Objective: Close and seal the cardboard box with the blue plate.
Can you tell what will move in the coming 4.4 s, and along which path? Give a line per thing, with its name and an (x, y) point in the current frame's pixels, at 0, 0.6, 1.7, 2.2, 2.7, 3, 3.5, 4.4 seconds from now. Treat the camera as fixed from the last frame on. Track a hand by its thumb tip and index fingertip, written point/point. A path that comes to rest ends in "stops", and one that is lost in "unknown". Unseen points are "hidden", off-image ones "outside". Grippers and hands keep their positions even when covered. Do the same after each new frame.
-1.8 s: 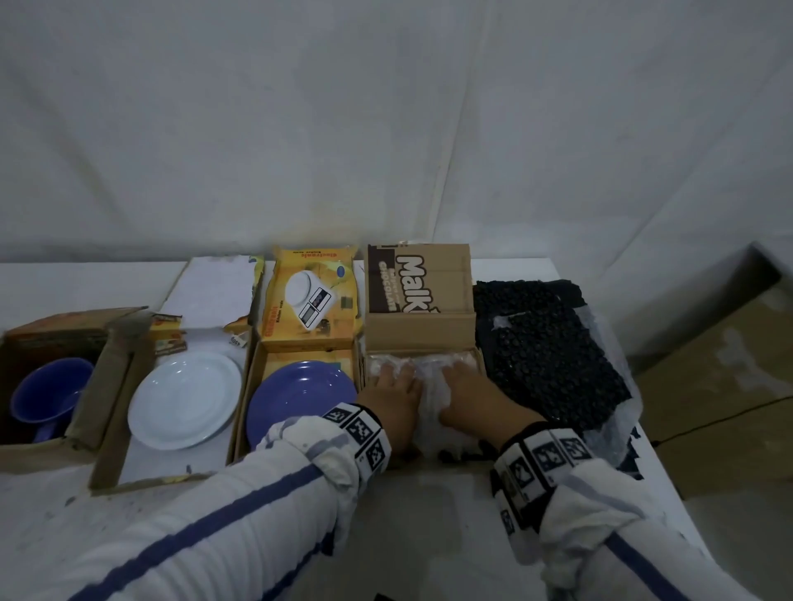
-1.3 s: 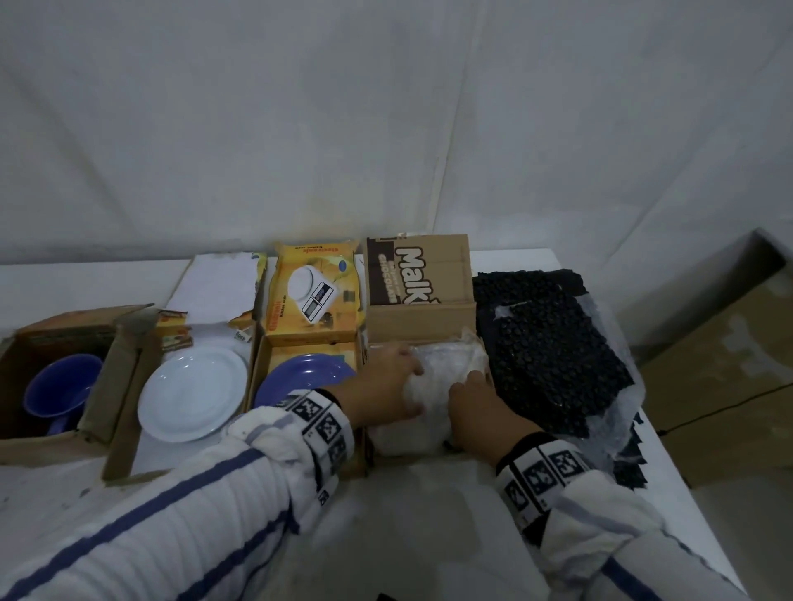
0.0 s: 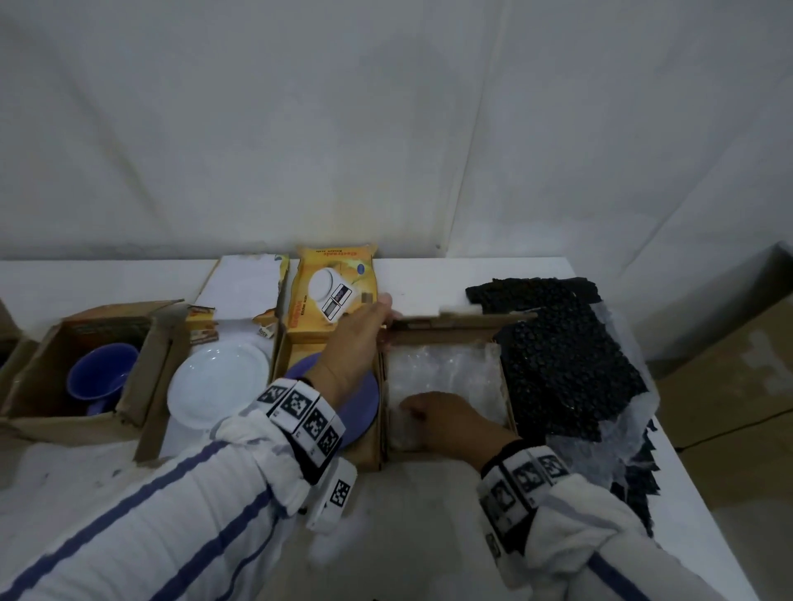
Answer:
brown cardboard box with printed inner lid: (446, 378) (449, 397) (453, 400) (456, 399) (456, 399) (451, 402) (450, 400) (448, 396)
clear bubble wrap sheet: (445, 387) hidden hidden (435, 443) (435, 443) hidden hidden hidden
left hand: (387, 291)/(409, 316) (399, 394)/(405, 402) (405, 407)/(398, 367) (405, 392)/(396, 361) (406, 395)/(404, 372) (406, 414)/(402, 384) (401, 427)/(401, 384) (400, 431)/(403, 387)
right hand: (412, 418)/(404, 404) (498, 373)/(498, 388) (509, 411)/(507, 412) (471, 446)/(460, 415) (471, 436)/(471, 448) (506, 438)/(509, 462) (495, 438)/(512, 443) (503, 433)/(509, 437)

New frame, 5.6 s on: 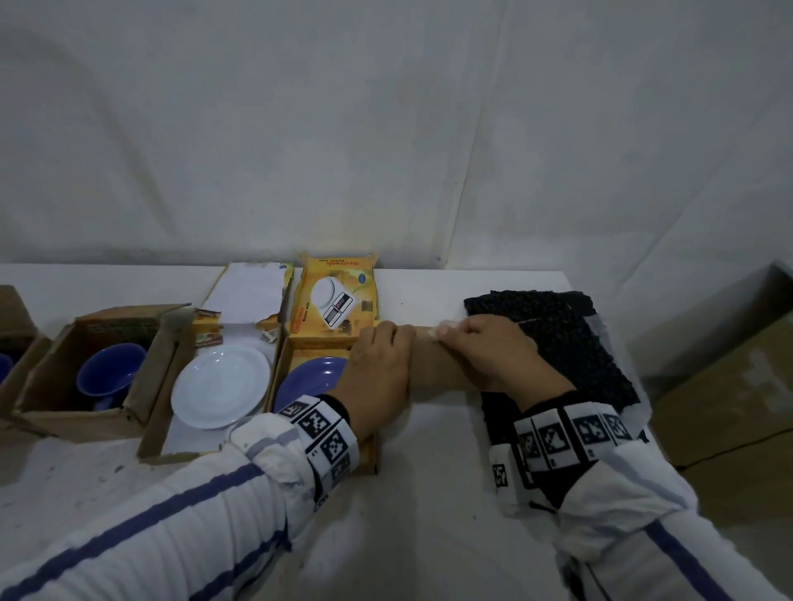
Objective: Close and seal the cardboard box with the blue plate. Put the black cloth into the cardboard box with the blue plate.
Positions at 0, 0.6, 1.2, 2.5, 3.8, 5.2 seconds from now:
brown cardboard box with printed inner lid: (431, 362) (429, 349) (431, 349) (443, 342) stops
small black cloth piece: (570, 362) (570, 362) (570, 362) (570, 365) (337, 436) hidden
small black cloth piece: hidden hidden hidden hidden (532, 380) (546, 362)
left hand: (401, 384)/(407, 343) (405, 368)/(409, 329) (408, 361)/(409, 328) (439, 378)/(450, 352) (316, 429)/(334, 396) (428, 373)/(438, 361)
right hand: (437, 323)/(448, 343) (452, 322)/(461, 322) (451, 311)/(452, 323) (541, 394)/(539, 371) (358, 425)/(346, 427) (527, 392)/(528, 385)

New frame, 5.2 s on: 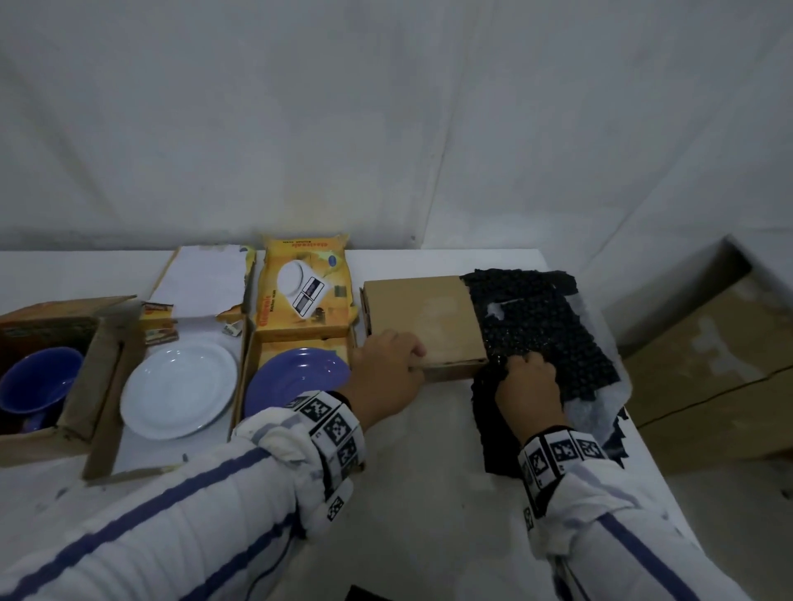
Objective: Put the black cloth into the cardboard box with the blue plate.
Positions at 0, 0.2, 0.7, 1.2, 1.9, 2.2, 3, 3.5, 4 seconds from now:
small black cloth piece: (533, 347) (532, 343) (361, 370) (256, 438) (273, 458) (272, 465) stops
small black cloth piece: hidden hidden (555, 346) (555, 346) (555, 346) (555, 346) (525, 318) (358, 350) (317, 326)
left hand: (413, 364)/(422, 350) (425, 365)/(435, 351) (357, 356)/(366, 343) (253, 456)/(262, 432) (272, 433)/(271, 431) (320, 396)/(321, 392) (470, 355)/(468, 317) (359, 333)/(351, 324) (286, 354)/(295, 350)
right hand: (512, 377)/(511, 369) (524, 357)/(519, 376) (361, 350)/(367, 347) (265, 441)/(259, 426) (284, 447)/(285, 446) (386, 370)/(375, 369) (541, 347)/(529, 332) (368, 344)/(364, 328) (322, 339)/(320, 340)

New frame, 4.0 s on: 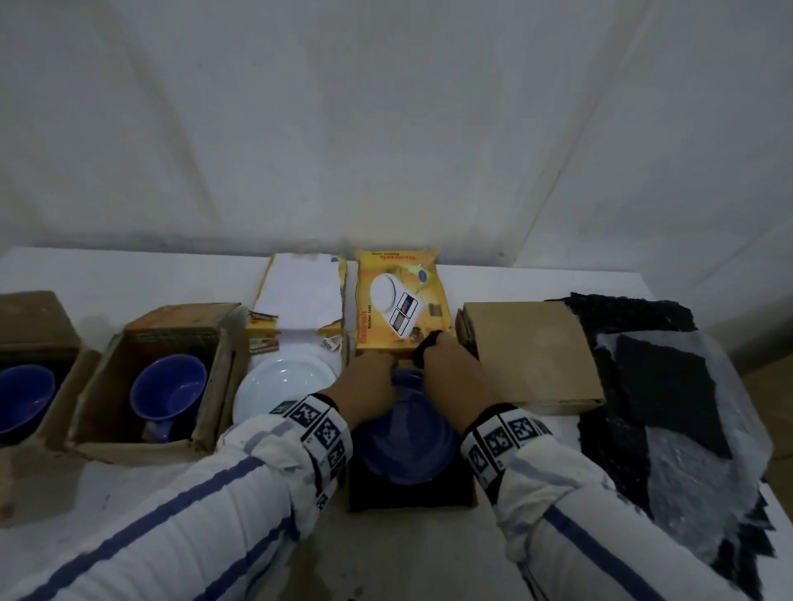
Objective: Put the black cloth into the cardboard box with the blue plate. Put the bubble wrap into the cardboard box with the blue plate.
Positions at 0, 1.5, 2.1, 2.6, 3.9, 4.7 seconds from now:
small black cloth piece: (669, 390) (668, 386) (670, 386) (554, 393) (409, 366) (374, 363)
left hand: (390, 376)/(395, 371) (566, 393)/(576, 379) (566, 399)/(569, 380) (557, 379)/(551, 367) (376, 359)/(381, 349) (494, 386)/(495, 364)
right hand: (429, 365)/(424, 363) (648, 416)/(647, 408) (649, 401)/(651, 398) (562, 376)/(563, 372) (422, 384)/(417, 363) (561, 366)/(549, 364)

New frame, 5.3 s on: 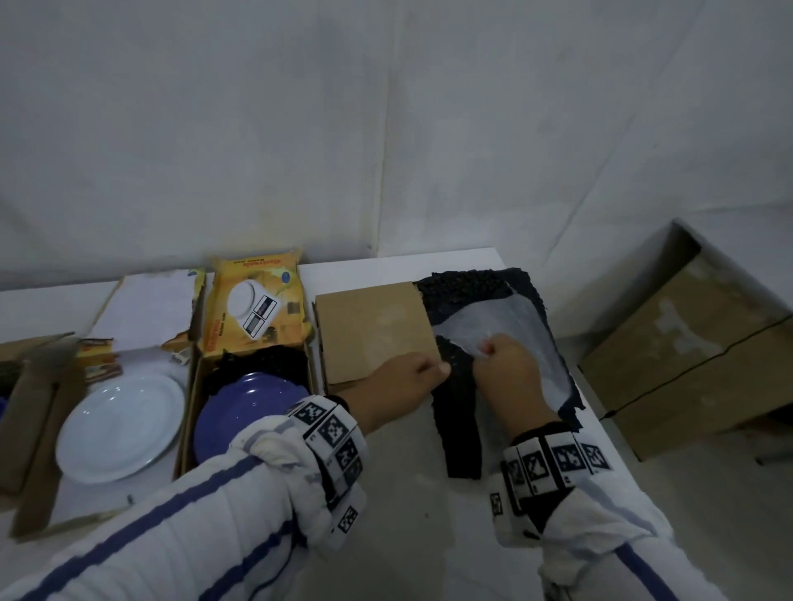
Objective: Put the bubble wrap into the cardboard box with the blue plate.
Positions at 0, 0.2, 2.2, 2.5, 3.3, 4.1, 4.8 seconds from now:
clear bubble wrap sheet: (511, 347) (434, 369) (251, 414) (252, 420) (258, 420) (257, 419) (245, 393)
large black cloth sheet: hidden (525, 343) (525, 343) (525, 343) (525, 343) (525, 343) (507, 344)
left hand: (449, 361)/(449, 380) (436, 339)/(449, 348) (198, 487)/(211, 451) (219, 464)/(226, 421) (243, 475)/(233, 383) (212, 471)/(223, 380) (368, 383)/(374, 351)
right hand: (489, 364)/(484, 361) (429, 342)/(415, 339) (266, 417)/(253, 416) (236, 423)/(237, 401) (267, 417)/(275, 361) (289, 453)/(277, 380) (449, 374)/(466, 360)

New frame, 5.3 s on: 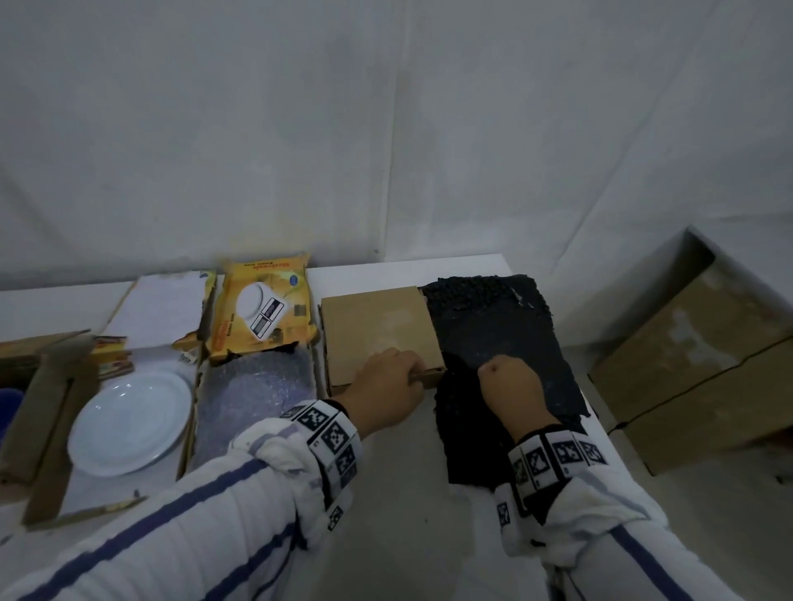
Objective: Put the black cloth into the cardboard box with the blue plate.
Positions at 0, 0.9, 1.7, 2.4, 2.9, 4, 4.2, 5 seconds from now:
large black cloth sheet: (506, 351) (264, 399) (255, 418) (257, 418) (249, 427) (253, 419) (257, 419) (261, 421)
left hand: (417, 381)/(422, 380) (230, 389)/(241, 378) (241, 438)/(234, 365) (240, 434)/(244, 369) (211, 480)/(239, 381) (240, 460)/(257, 373) (252, 478)/(260, 375) (247, 480)/(258, 378)
right hand: (490, 367)/(488, 384) (278, 400)/(275, 382) (263, 415)/(284, 358) (275, 391)/(279, 374) (288, 442)/(273, 383) (260, 448)/(284, 409) (271, 425)/(285, 398) (291, 377)/(281, 366)

